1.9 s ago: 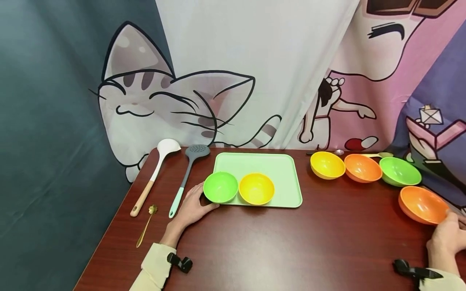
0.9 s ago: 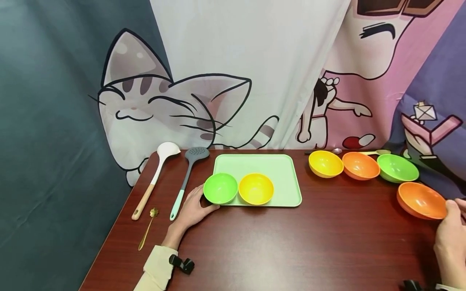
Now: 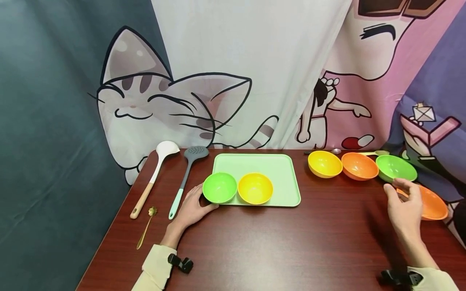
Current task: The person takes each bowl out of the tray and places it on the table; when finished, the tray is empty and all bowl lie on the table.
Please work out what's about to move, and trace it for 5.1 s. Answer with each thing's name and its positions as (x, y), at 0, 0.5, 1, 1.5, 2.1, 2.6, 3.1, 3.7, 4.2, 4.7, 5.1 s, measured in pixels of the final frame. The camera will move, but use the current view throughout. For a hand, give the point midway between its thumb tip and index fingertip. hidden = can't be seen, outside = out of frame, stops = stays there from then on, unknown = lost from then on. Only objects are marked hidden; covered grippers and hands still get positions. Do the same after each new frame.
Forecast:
yellow bowl: (255, 189) (255, 189) (255, 189) (255, 189) (255, 189) (255, 189) (255, 189) (257, 191) (260, 192) (265, 194) (278, 194)
right hand: (393, 182) (350, 181) (307, 181) (281, 182) (270, 183) (269, 185) (270, 184) (272, 185) (274, 185) (280, 186) (293, 187)

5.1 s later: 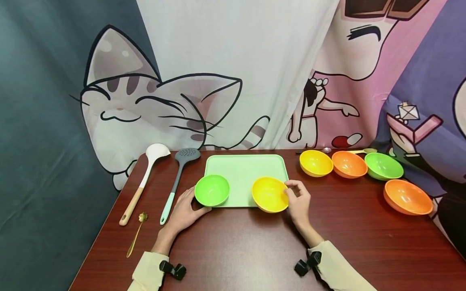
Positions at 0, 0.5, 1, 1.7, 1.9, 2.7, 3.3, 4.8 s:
yellow bowl: (271, 195) (293, 197) (322, 197) (353, 195) (355, 194) (367, 192) stops
right hand: (286, 187) (310, 191) (342, 194) (374, 202) (376, 202) (385, 201) (385, 200) (302, 181)

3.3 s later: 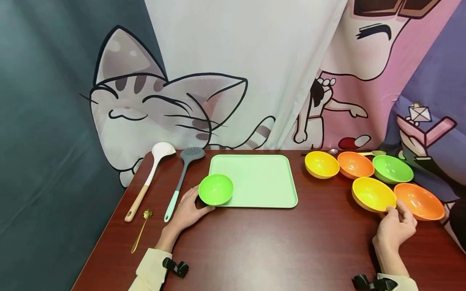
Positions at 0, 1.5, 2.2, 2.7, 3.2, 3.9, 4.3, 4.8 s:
green bowl: (216, 190) (216, 190) (216, 190) (217, 190) (223, 190) (277, 186) (304, 193) (328, 196)
right hand: (394, 204) (307, 183) (248, 182) (231, 183) (237, 182) (293, 182) (322, 193) (349, 203)

